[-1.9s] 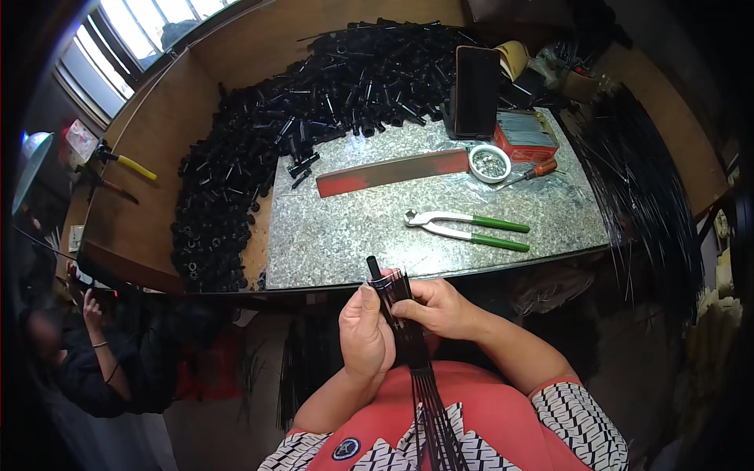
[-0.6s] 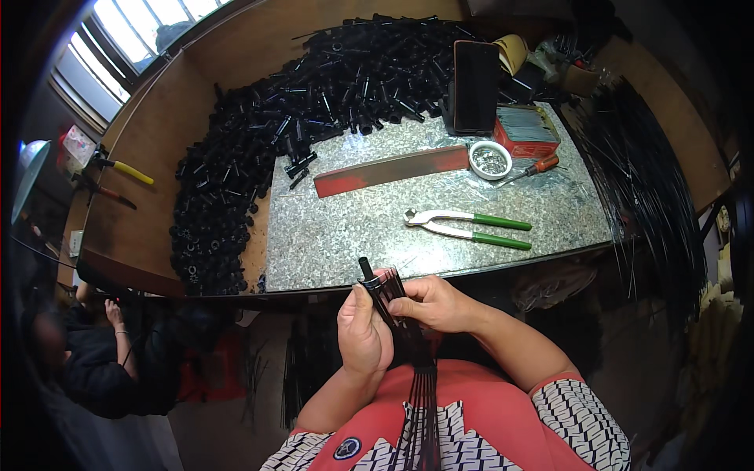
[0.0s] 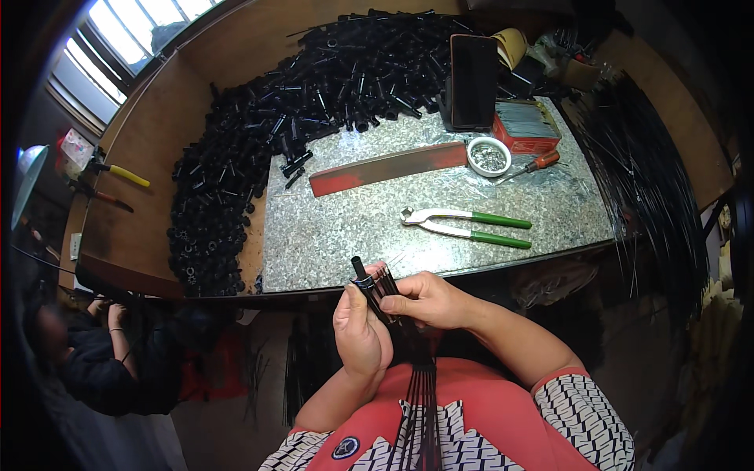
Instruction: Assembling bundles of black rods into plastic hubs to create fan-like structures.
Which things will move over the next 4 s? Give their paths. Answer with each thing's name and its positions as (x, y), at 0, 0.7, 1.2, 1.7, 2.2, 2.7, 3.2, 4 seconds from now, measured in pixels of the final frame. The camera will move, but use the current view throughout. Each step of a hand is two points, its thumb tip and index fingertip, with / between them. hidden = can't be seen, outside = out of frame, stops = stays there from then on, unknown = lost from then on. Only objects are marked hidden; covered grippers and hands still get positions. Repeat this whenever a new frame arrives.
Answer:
bundle of black rods with hub: (409, 340) (409, 340) (410, 339) (408, 341) (404, 345) (392, 308) (403, 285) (411, 272)
left hand: (348, 286)/(372, 268) (351, 286)/(371, 267) (351, 285)/(377, 269) (362, 284)/(387, 271) (367, 285)/(394, 274) (355, 264)/(384, 253) (379, 251)/(403, 232) (391, 252)/(418, 232)
right hand: (382, 303)/(393, 318) (380, 299)/(391, 313) (382, 300)/(392, 315) (391, 305)/(391, 310) (454, 409)/(409, 393) (407, 392)/(398, 380) (389, 332)/(387, 324) (437, 122)/(417, 113)

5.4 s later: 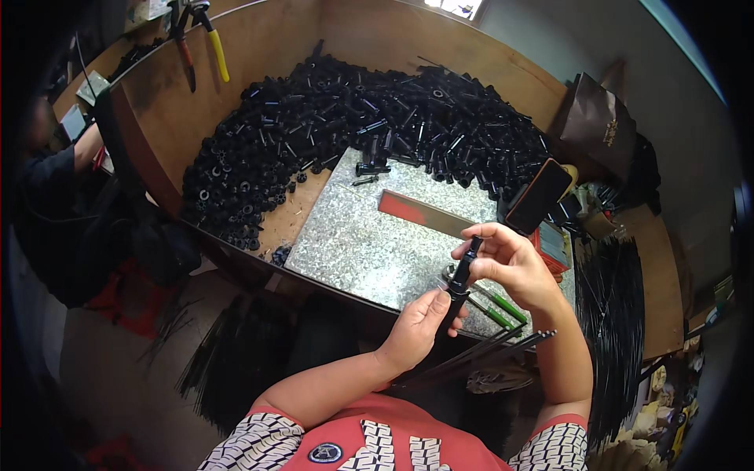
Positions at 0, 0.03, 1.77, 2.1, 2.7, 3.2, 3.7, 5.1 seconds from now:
bundle of black rods with hub: (454, 363) (455, 363) (438, 346) (432, 336) (415, 339) (408, 327) (405, 329) (371, 307)
black plastic sleeve hub: (468, 259) (467, 260) (452, 266) (444, 262) (425, 259) (420, 258) (411, 262) (380, 252)
left hand: (444, 293)/(464, 295) (444, 292)/(464, 296) (433, 290)/(454, 293) (427, 289)/(449, 287) (411, 283)/(432, 283) (407, 288)/(426, 279) (401, 291)/(425, 283) (369, 286)/(391, 264)
right hand: (475, 257)/(466, 232) (472, 264)/(464, 234) (442, 303)/(450, 270) (439, 304)/(449, 284) (424, 303)/(437, 282) (419, 307)/(414, 324) (421, 306)/(408, 324) (393, 312)/(402, 325)

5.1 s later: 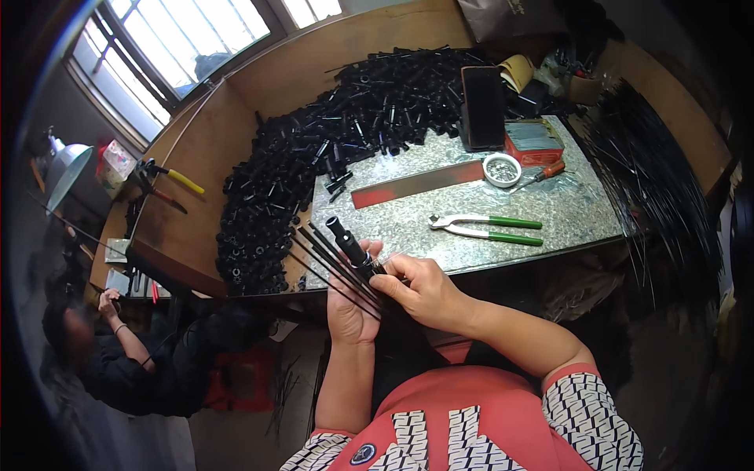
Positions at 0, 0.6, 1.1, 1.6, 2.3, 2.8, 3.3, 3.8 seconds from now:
bundle of black rods with hub: (359, 286) (290, 312) (285, 316) (287, 301) (286, 312) (288, 320) (285, 310) (303, 305)
black plastic sleeve hub: (346, 241) (294, 285) (295, 297) (292, 295) (293, 309) (294, 316) (296, 308) (318, 306)
left hand: (347, 271)/(366, 246) (320, 299)/(307, 292) (312, 319)/(309, 295) (332, 300)/(291, 278) (328, 309)/(311, 304) (330, 312)/(316, 313) (331, 303)/(326, 305) (357, 297)/(354, 303)
right hand: (373, 281)/(394, 289) (328, 316)/(349, 308) (333, 323)/(349, 314) (325, 307)/(342, 300) (332, 319)/(343, 312) (335, 327)/(344, 317) (433, 272)/(437, 251) (488, 243)/(503, 233)

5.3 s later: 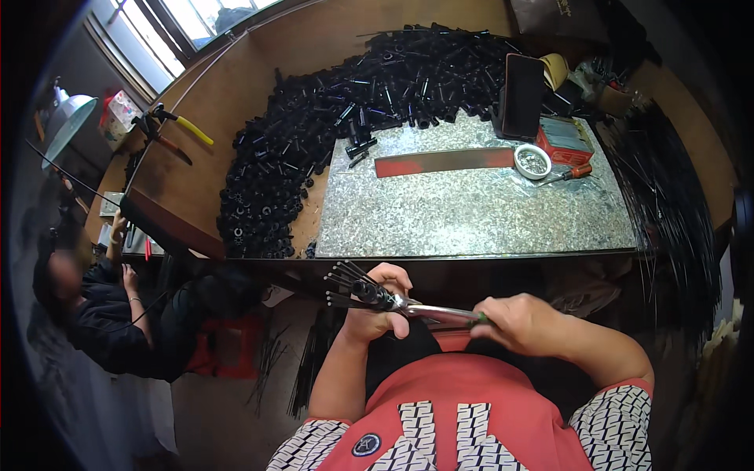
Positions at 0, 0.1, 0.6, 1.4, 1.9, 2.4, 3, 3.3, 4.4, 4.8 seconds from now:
bundle of black rods with hub: (359, 294) (367, 293) (365, 291) (369, 275) (375, 284) (365, 283) (390, 287) (372, 284) (391, 308) (364, 294)
black plastic sleeve hub: (369, 292) (375, 289) (378, 288) (376, 273) (386, 286) (375, 282) (399, 291) (381, 284) (375, 290) (373, 292)
green-handled pincers: (456, 317) (460, 332) (457, 331) (455, 296) (461, 301) (473, 300) (477, 305) (474, 280) (423, 295) (480, 222)
left hand: (401, 332)/(401, 280) (409, 331)/(408, 293) (407, 329)/(410, 289) (420, 313)/(411, 280) (431, 322)/(411, 290) (412, 323)/(399, 271) (438, 328)/(408, 280) (428, 306)/(400, 283) (431, 306)/(423, 299) (412, 295)/(396, 298)
right hand: (479, 339)/(484, 323) (482, 366)/(479, 352) (477, 351)/(479, 358) (477, 322)/(474, 285) (477, 319)/(484, 307) (491, 304)/(508, 292) (502, 299)/(517, 294) (492, 295)/(491, 292) (431, 310)/(439, 302) (473, 270)/(485, 251)

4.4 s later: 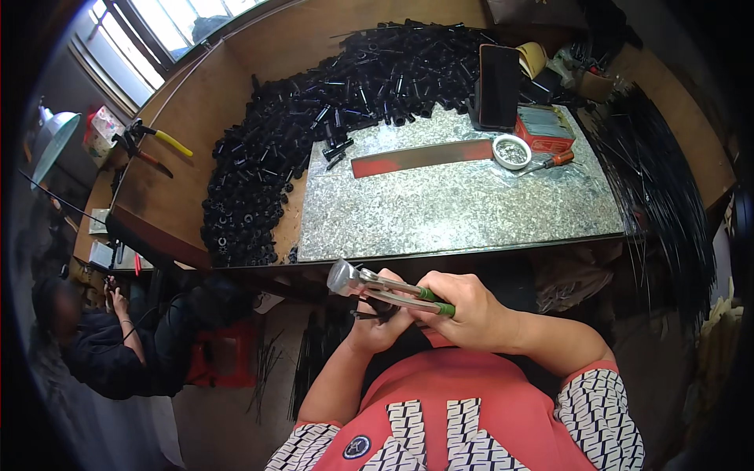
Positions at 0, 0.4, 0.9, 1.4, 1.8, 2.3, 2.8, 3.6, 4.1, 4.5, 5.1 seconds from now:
bundle of black rods with hub: (375, 309) (346, 295) (341, 294) (348, 287) (353, 284) (356, 300) (353, 299) (367, 300) (398, 299) (377, 286) (359, 283)
black plastic sleeve hub: (358, 291) (356, 293) (351, 293) (357, 287) (362, 283) (368, 298) (367, 299) (378, 300) (411, 294) (389, 284) (368, 281)
green-handled pincers: (403, 294) (457, 217) (461, 259) (460, 269) (463, 272) (458, 306) (460, 318) (464, 324) (474, 299) (459, 304) (507, 185)
left hand: (415, 304)/(406, 297) (395, 294)/(379, 298) (399, 327)/(371, 293) (400, 313)/(375, 279) (408, 305)/(384, 289) (393, 332)/(381, 294) (396, 334)/(403, 291) (403, 342)/(416, 293) (436, 333)/(427, 287) (415, 327)/(413, 276) (406, 310)/(395, 266)
right hand: (413, 309)/(420, 300) (453, 265)/(465, 245) (481, 254)/(498, 243) (487, 258)/(500, 260) (489, 253)/(508, 269) (479, 322)/(496, 298) (483, 351)/(485, 307) (494, 328)/(499, 333) (506, 308)/(479, 278) (467, 321)/(469, 305) (518, 197)/(518, 189)

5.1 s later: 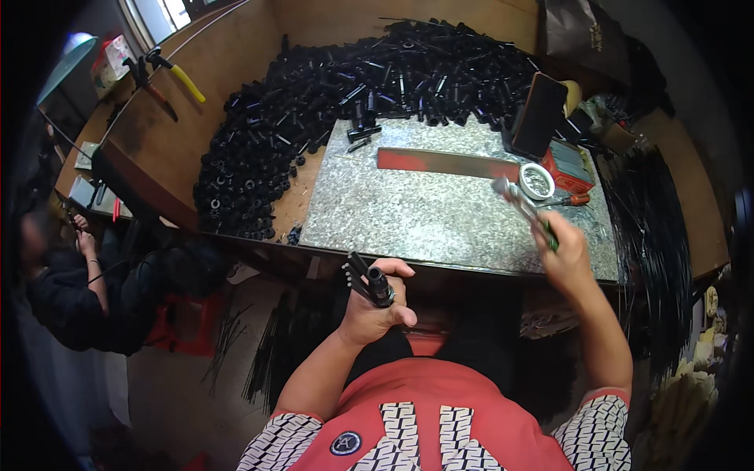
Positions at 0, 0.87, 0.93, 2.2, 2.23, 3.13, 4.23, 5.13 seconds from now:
bundle of black rods with hub: (366, 283) (366, 303) (364, 302) (394, 306) (394, 305) (370, 310) (380, 309) (393, 305)
black plastic sleeve hub: (377, 281) (378, 303) (376, 302) (406, 302) (405, 302) (382, 308) (393, 306) (404, 298)
green-handled pincers: (530, 214) (509, 165) (511, 164) (470, 295) (475, 289) (451, 276) (466, 279) (463, 313)
left hand: (414, 320)/(406, 271) (417, 339)/(409, 284) (417, 337)/(408, 282) (442, 334)/(422, 279) (441, 336)/(419, 278) (414, 348)/(399, 263) (420, 347)/(404, 266) (427, 345)/(418, 268)
right hand: (538, 228)/(540, 220) (529, 180)/(532, 180) (529, 180)/(533, 179) (431, 309)/(429, 305) (432, 308)/(429, 304) (413, 314)/(412, 303) (412, 318)/(411, 314) (411, 318)/(417, 306)

